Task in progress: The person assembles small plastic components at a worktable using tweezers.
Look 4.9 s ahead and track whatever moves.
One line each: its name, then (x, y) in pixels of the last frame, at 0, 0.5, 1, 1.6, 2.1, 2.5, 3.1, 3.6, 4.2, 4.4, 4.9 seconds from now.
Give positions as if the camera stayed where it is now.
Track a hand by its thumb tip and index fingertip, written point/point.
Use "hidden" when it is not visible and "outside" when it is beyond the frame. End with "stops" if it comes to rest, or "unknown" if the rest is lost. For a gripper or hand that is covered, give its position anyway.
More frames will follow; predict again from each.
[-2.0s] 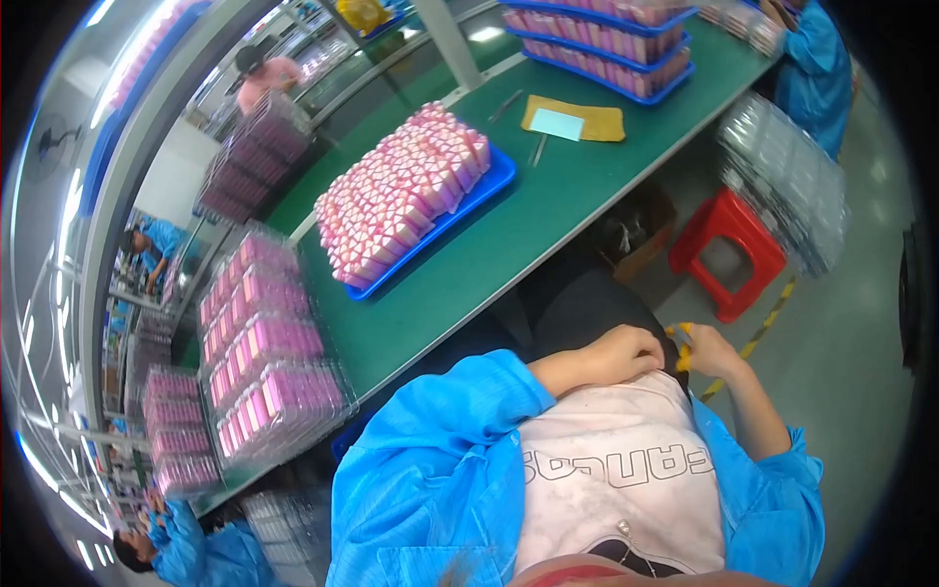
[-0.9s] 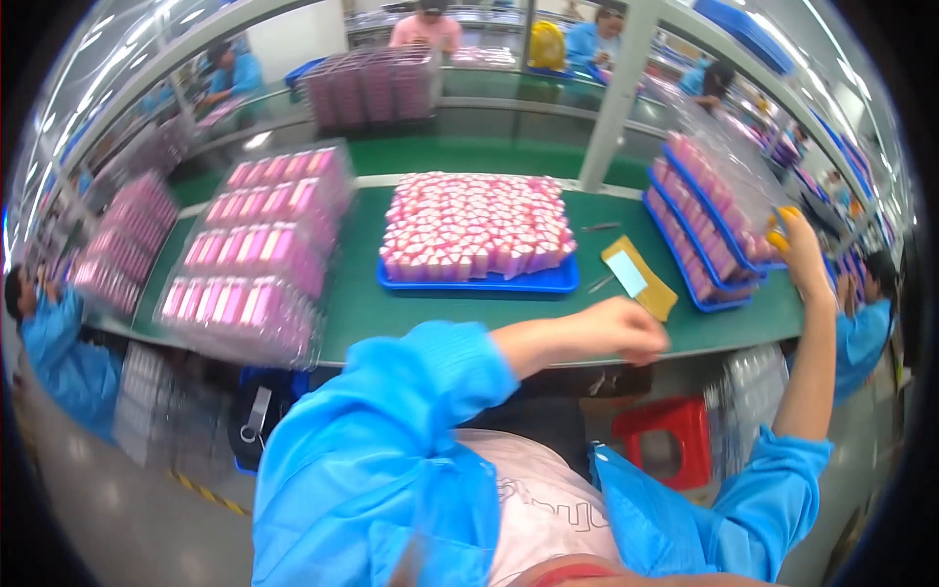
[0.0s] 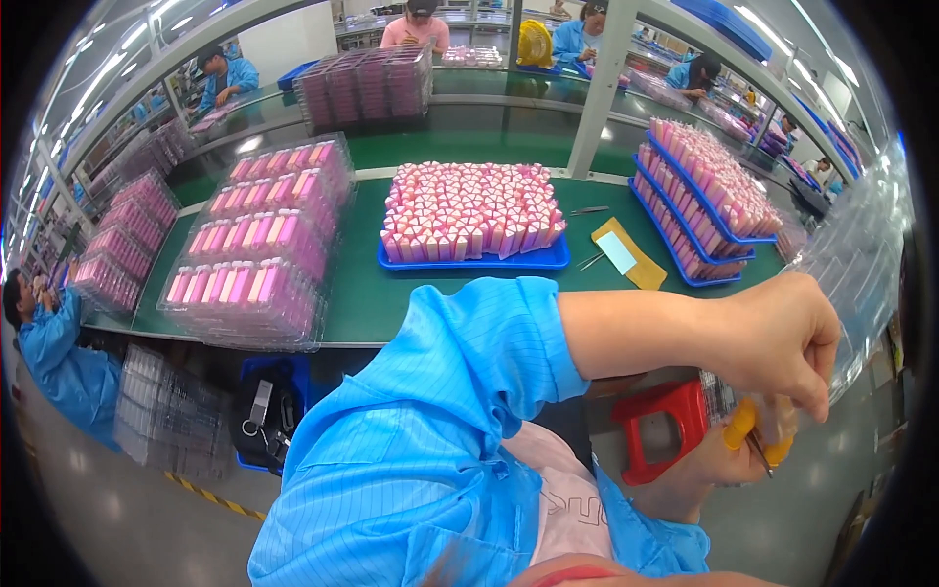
clear plastic blister tray: (848, 271) (858, 323) (837, 461) (864, 452) (673, 173) (249, 164) (255, 238) (251, 236) (269, 224) stops
clear plastic blister tray: (842, 267) (856, 314) (775, 214) (717, 167) stops
metal tweezers: (760, 452) (776, 492) (790, 538) (733, 487) (598, 377) (426, 322) hidden hidden hidden hidden (466, 355)
left hand: (814, 412)/(808, 391) (839, 416)/(815, 407) (722, 143)/(734, 151) (661, 140)/(651, 153) (614, 345)/(561, 131) (149, 254)/(138, 225) (177, 261)/(179, 236) (169, 264)/(172, 238) (220, 104)/(206, 90) (261, 53)/(250, 50) (429, 266)/(424, 237)
right hand: (764, 419)/(786, 400) (758, 453)/(776, 439) (811, 536)/(820, 528) (803, 478)/(822, 468) (624, 351)/(603, 323) (415, 330)/(380, 289) (426, 326)/(410, 305) (421, 362)/(408, 341) (244, 395)/(233, 327) (288, 475)/(280, 448) (460, 372)/(457, 346)

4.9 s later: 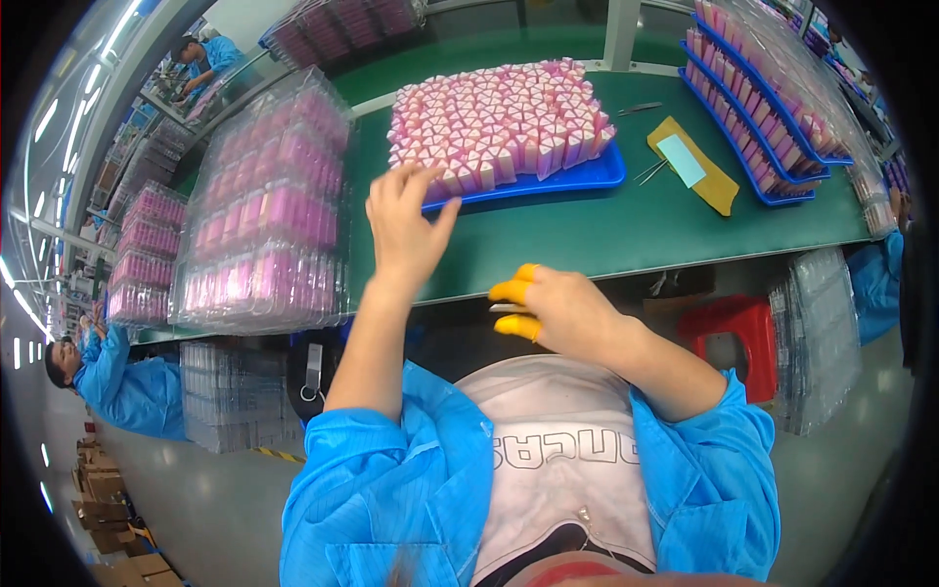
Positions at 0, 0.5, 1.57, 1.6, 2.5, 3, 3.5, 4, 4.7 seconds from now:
metal tweezers: (511, 308) (507, 175) hidden hidden (482, 152) (445, 178) (506, 172) (516, 201) (527, 206)
pink tube cluster with round pale blue cap: hidden hidden hidden hidden hidden (499, 196) (478, 194) (480, 194) (491, 189)
bunch of pink tube clusters with pale blue caps: hidden hidden (441, 178) (442, 179) (440, 183) (453, 242) (443, 239) (452, 249) (456, 246)
left hand: (453, 204)/(439, 171) (439, 199)/(389, 153) (453, 206)/(433, 165) (454, 207)/(437, 167) (466, 207)/(440, 174) (463, 231)/(424, 212) (455, 231)/(428, 209) (481, 283)/(451, 215) (481, 265)/(433, 211)
right hand: (505, 329)/(499, 297) (496, 194)/(509, 140) (476, 199)/(482, 147) (477, 200)/(483, 147) (488, 189)/(474, 140) (478, 213)/(450, 194) (502, 214)/(493, 166) (502, 235)/(503, 181) (509, 224)/(521, 175)

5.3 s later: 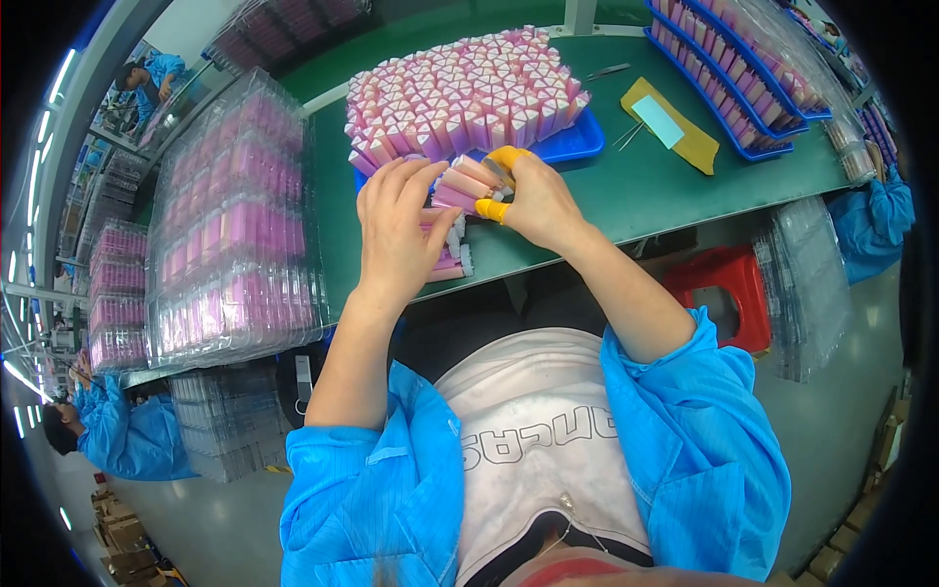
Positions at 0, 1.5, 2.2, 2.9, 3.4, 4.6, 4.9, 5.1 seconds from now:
metal tweezers: (499, 173) (619, 259) (572, 377) (587, 185) (626, 195) (602, 318) (610, 327) (616, 326)
pink tube cluster with round pale blue cap: (461, 192) (557, 312) (530, 361) (506, 336) (508, 335) (522, 348) (525, 352) (528, 357)
pink tube cluster with round pale blue cap: (478, 173) (460, 198) stops
left hand: (452, 213)/(442, 168) (486, 277)/(564, 305) (522, 379)/(566, 367) (539, 354)/(522, 318) (529, 327)/(519, 309) (553, 349)/(531, 323) (556, 358)/(539, 330) (556, 372)/(544, 338)
right hand: (483, 208)/(495, 167) (595, 324)/(556, 263) (562, 357)/(530, 340) (568, 212)/(571, 195) (579, 223)/(582, 199) (539, 364)/(543, 326) (539, 380)/(540, 340) (552, 371)/(555, 323)

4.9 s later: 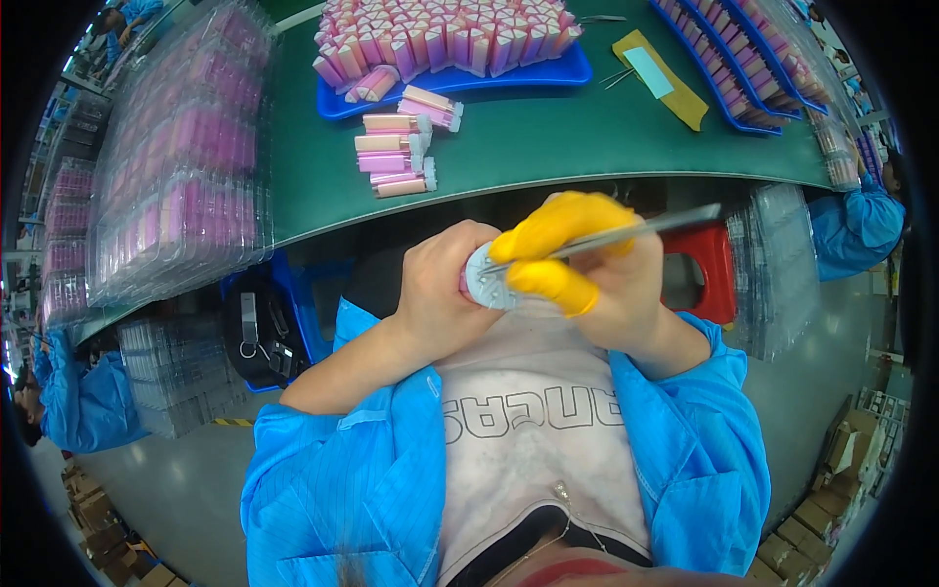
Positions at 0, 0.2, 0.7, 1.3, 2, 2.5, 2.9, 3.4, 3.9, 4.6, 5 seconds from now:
metal tweezers: (605, 238) (611, 236) (607, 242) (587, 267) (580, 258) (580, 272) (581, 269) (576, 260) (579, 264) (576, 273) (569, 266)
pink tube cluster with round pale blue cap: (491, 276) (495, 282) (501, 282) (497, 323) (504, 333) (505, 333) (504, 327) (503, 327) (506, 331) (506, 340) (504, 341)
left hand: (526, 286)/(510, 250) (525, 303)/(515, 261) (526, 297)/(519, 256) (515, 360)/(536, 316) (515, 369)/(540, 324) (516, 368)/(538, 325) (516, 363)/(536, 324) (513, 363)/(531, 322) (515, 364)/(534, 321) (507, 376)/(530, 344) (501, 380)/(524, 348)
right hand: (515, 297)/(519, 246) (531, 287)/(538, 227) (526, 276)/(528, 229) (515, 323)/(510, 283) (521, 313)/(516, 284) (515, 316)/(515, 280) (520, 322)/(520, 283) (526, 310)/(521, 278) (527, 318)/(520, 286) (519, 329)/(511, 295) (518, 323)/(512, 288)

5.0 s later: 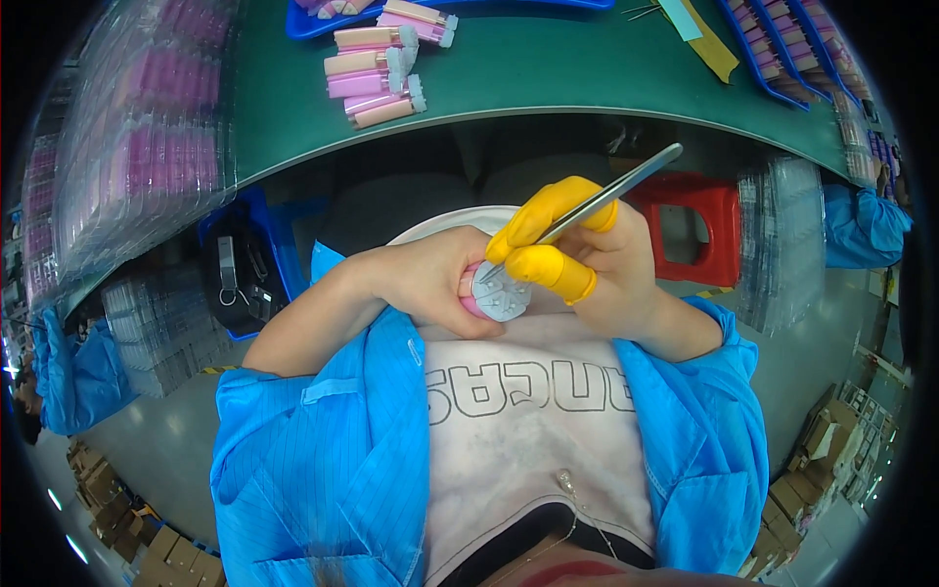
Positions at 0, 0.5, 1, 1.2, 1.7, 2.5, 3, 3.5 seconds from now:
metal tweezers: (584, 211) (582, 234) (587, 214) (592, 211) (591, 211) (523, 205) (542, 196) (624, 178)
pink tube cluster with round pale blue cap: (497, 291) (498, 283) (496, 278) (497, 280) (498, 283) (492, 238) (486, 222) (479, 204)
left hand: (492, 336)/(520, 300) (498, 334)/(532, 297) (495, 330)/(531, 287) (495, 329)/(530, 286) (498, 332)/(533, 292) (539, 294)/(533, 227) (522, 367)/(567, 319) (522, 215)/(497, 177)
right hand: (517, 277)/(511, 233) (507, 291)/(502, 250) (524, 281)/(516, 240) (533, 274)/(524, 236) (533, 272)/(527, 236) (438, 258)/(437, 207) (453, 299)/(434, 236) (511, 230)/(518, 168)

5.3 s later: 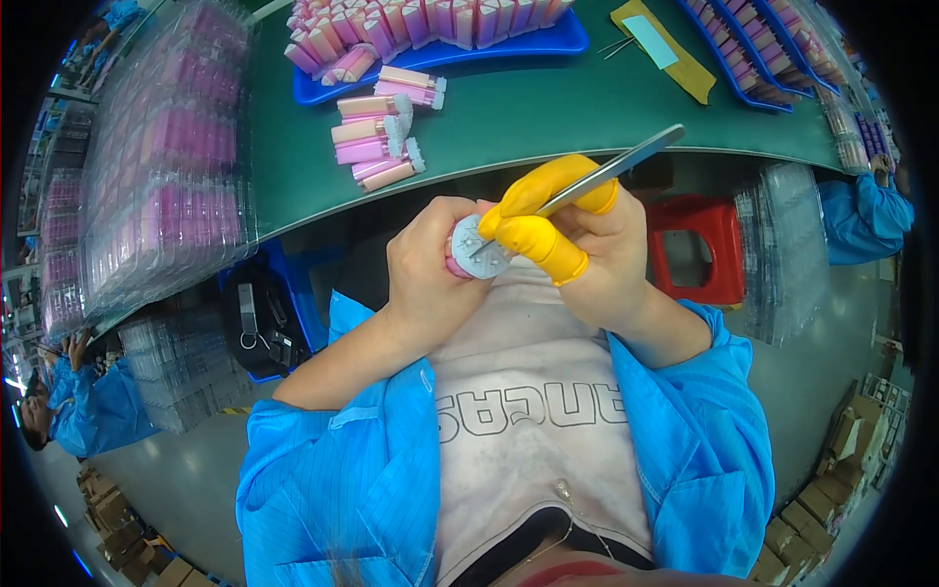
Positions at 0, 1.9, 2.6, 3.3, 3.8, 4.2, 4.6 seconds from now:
metal tweezers: (580, 189) (578, 204) (578, 202) (581, 195) (616, 196) (603, 180) (601, 196)
pink tube cluster with round pale blue cap: (478, 247) (476, 273) (484, 268) (487, 267) (480, 236) stops
left hand: (504, 250)/(485, 216) (505, 305)/(503, 256) (503, 290)/(496, 248) (509, 287)/(504, 251) (508, 239)/(486, 212) (501, 193)/(472, 185) (510, 218)/(483, 196)
right hand: (510, 250)/(508, 203) (506, 260)/(497, 213) (501, 258)/(498, 214) (506, 252)/(508, 204) (527, 244)/(531, 174) (513, 229)/(525, 166) (491, 240)/(507, 188)

